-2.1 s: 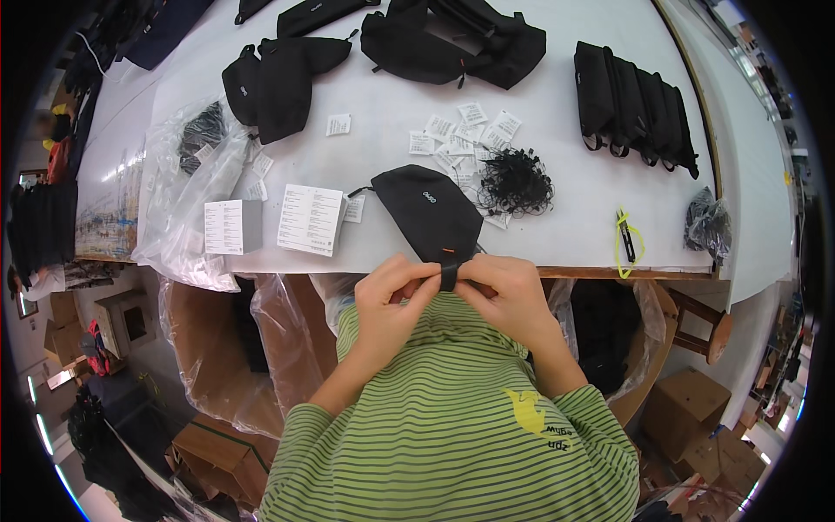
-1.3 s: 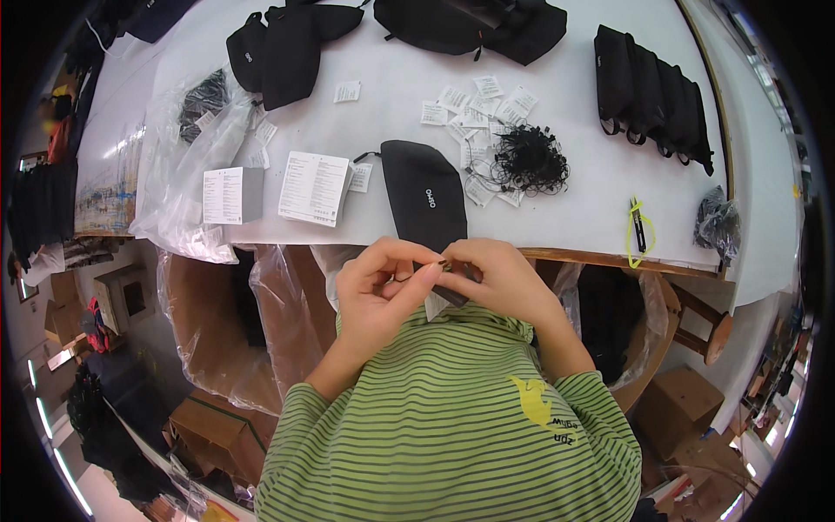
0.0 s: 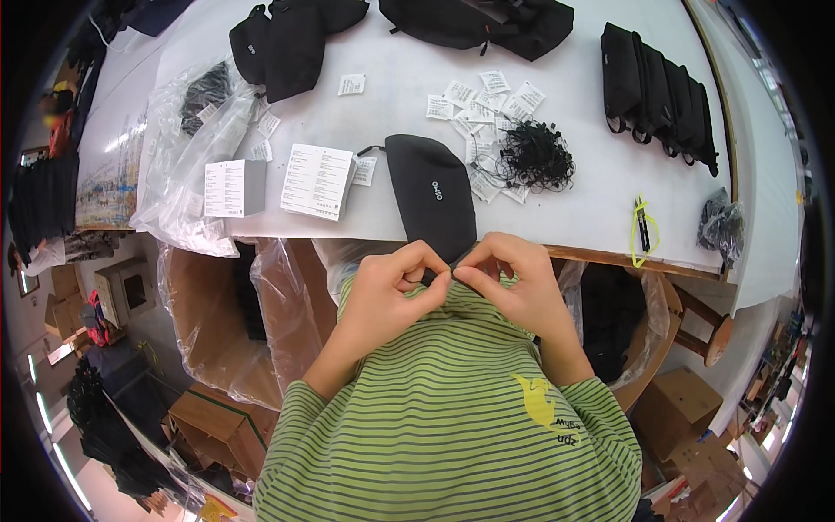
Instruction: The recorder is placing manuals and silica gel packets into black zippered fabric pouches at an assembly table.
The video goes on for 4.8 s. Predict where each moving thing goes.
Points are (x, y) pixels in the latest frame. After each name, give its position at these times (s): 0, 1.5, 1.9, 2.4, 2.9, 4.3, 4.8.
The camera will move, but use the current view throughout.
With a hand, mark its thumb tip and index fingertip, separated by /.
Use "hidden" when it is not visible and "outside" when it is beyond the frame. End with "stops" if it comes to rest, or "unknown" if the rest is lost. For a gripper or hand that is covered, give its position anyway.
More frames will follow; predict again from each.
black zippered pouch: (432, 196) (441, 228) (437, 228) (432, 204) (435, 203) (443, 202) (436, 199)
black manual card with translucent sheet: hidden (486, 287) (486, 287) (486, 287) (469, 266) (606, 161) (447, 190)
left hand: (445, 282)/(437, 274) (427, 252)/(441, 231) (427, 251)/(439, 236) (423, 241)/(423, 225) (434, 236)/(442, 215) (433, 227)/(431, 213) (450, 220)/(445, 198)
right hand: (460, 273)/(470, 270) (487, 247)/(472, 225) (483, 250)/(470, 230) (492, 224)/(503, 181) (472, 277)/(481, 260) (613, 163)/(581, 173) (469, 204)/(481, 197)

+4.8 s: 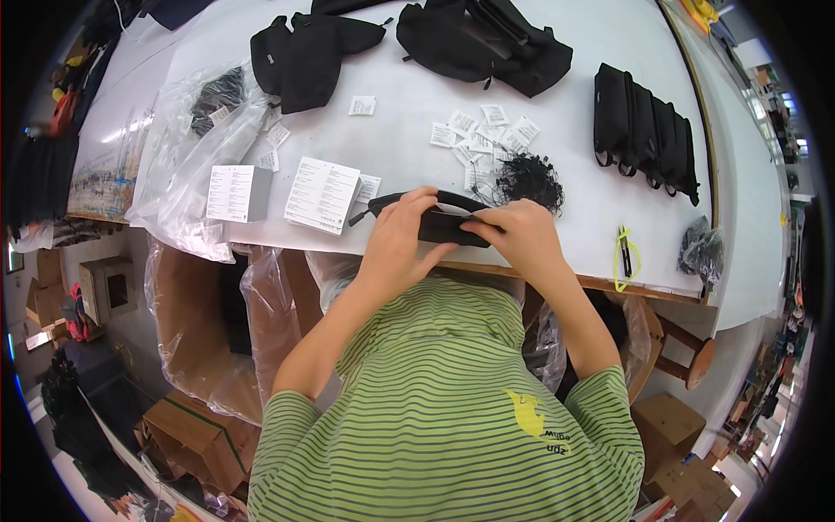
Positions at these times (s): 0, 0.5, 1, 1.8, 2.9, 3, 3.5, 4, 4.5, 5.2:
black zippered pouch: (437, 221) (460, 223) (444, 217) (443, 213) (452, 218) (454, 219) (428, 203) (470, 260) (475, 258) (439, 201)
left hand: (450, 241)/(446, 220) (461, 206)/(461, 200) (438, 142)/(442, 132) (437, 138)/(435, 131) (430, 228)/(433, 211) (431, 228)/(435, 212) (418, 203)/(413, 186) (465, 256)/(464, 228) (469, 251)/(467, 233) (400, 170)/(419, 183)
right hand: (468, 227)/(479, 221) (476, 250)/(481, 239) (467, 242)/(471, 231) (465, 243)/(469, 233) (515, 239)/(514, 229) (511, 238)/(510, 226) (470, 257)/(475, 231) (503, 203)/(500, 172) (513, 216)/(508, 200) (455, 273)/(459, 264)

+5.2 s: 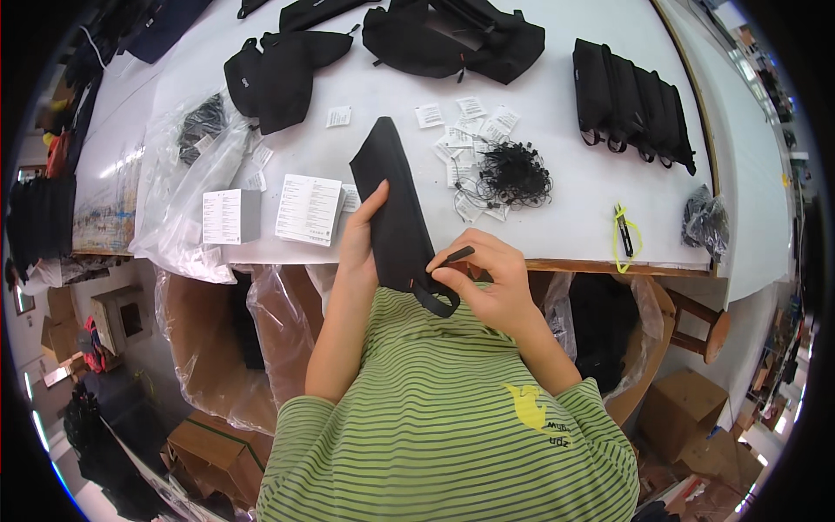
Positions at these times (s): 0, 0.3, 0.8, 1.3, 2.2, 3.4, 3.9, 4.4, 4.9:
black zippered pouch: (394, 209) (391, 209) (404, 215) (407, 232) (683, 131) (689, 126) stops
black manual card with translucent sheet: hidden hidden hidden hidden hidden (358, 213) (390, 224) (413, 229) (416, 238)
black tag string: hidden hidden hidden hidden hidden (452, 169) (445, 196) (442, 211) (449, 215)
left hand: (375, 178)/(396, 188) (376, 177)/(396, 185) (371, 206)/(386, 197) (345, 231)/(346, 221) (276, 228)/(245, 217) (339, 229)/(329, 202) (395, 216)/(384, 193) (422, 225)/(421, 208) (427, 237)/(435, 211)
right hand: (436, 274)/(439, 265) (434, 274)/(437, 270) (428, 272)/(433, 231) (451, 260)/(449, 237) (692, 146)/(690, 147) (451, 172)/(458, 167) (449, 189)/(450, 192) (440, 220)/(450, 220) (449, 225)/(456, 216)

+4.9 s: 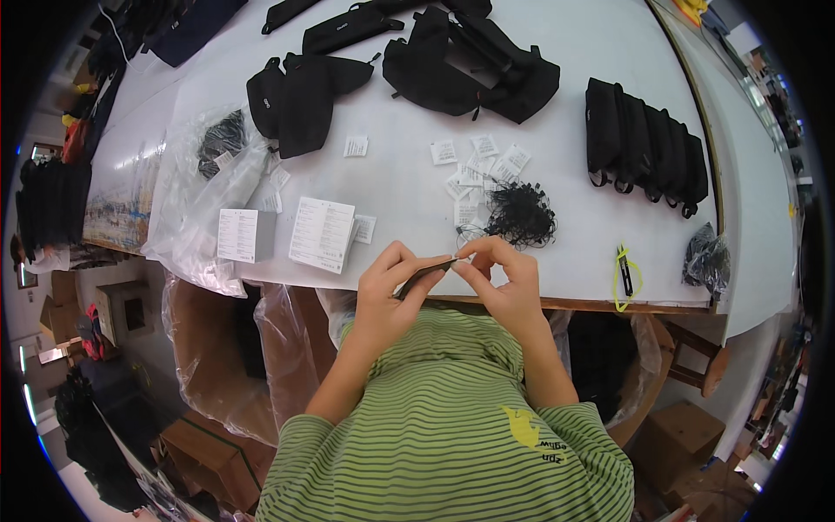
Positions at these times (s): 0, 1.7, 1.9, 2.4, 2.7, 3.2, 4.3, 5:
black zippered pouch: (429, 82) (432, 152) (429, 171) (431, 181) (421, 196) (418, 205) (425, 206) (445, 209)
black manual card with translucent sheet: (425, 275) (472, 224) (448, 244) (424, 252) (418, 266) (438, 253) (427, 268) (473, 274)
black tag string: (458, 256) (490, 247) (452, 227) (418, 237) (418, 251) (426, 256) (434, 273) (460, 264)
left hand: (436, 275)/(445, 252) (438, 210)/(435, 200) (419, 236)/(407, 233) (412, 245)/(408, 241) (406, 254)/(404, 249) (395, 260)/(394, 254) (428, 282)/(423, 278) (440, 234)/(456, 230)
right hand: (457, 265)/(465, 257) (491, 231)/(492, 231) (457, 239)/(460, 237) (426, 246)/(430, 237) (422, 257)/(424, 250) (452, 257)/(459, 248) (439, 262)/(444, 265) (469, 252)/(472, 262)

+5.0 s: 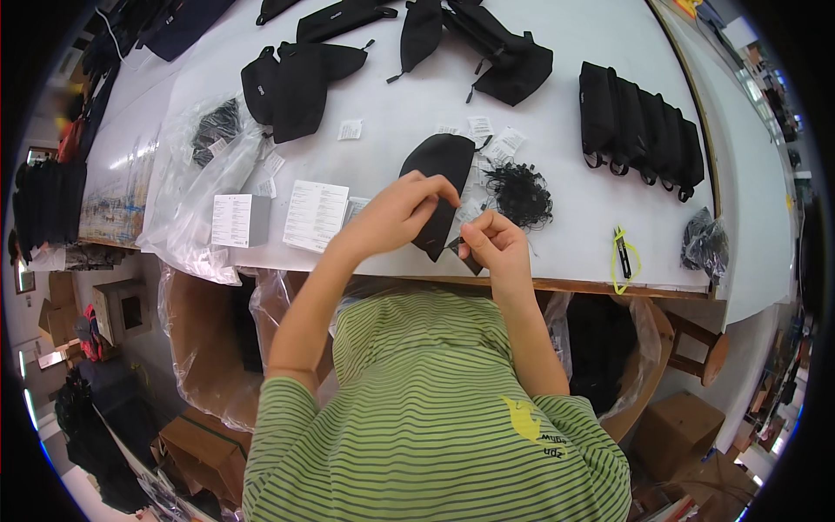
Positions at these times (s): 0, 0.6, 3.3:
black zippered pouch: (438, 187) (424, 178) (429, 206)
black manual card with translucent sheet: (468, 254) (485, 264) (507, 245)
black tag string: (455, 240) (482, 249) hidden
left hand: (434, 212)/(450, 208) (411, 197)/(432, 184) (422, 222)/(421, 204)
right hand: (464, 227)/(467, 238) (505, 263)/(509, 270) unknown

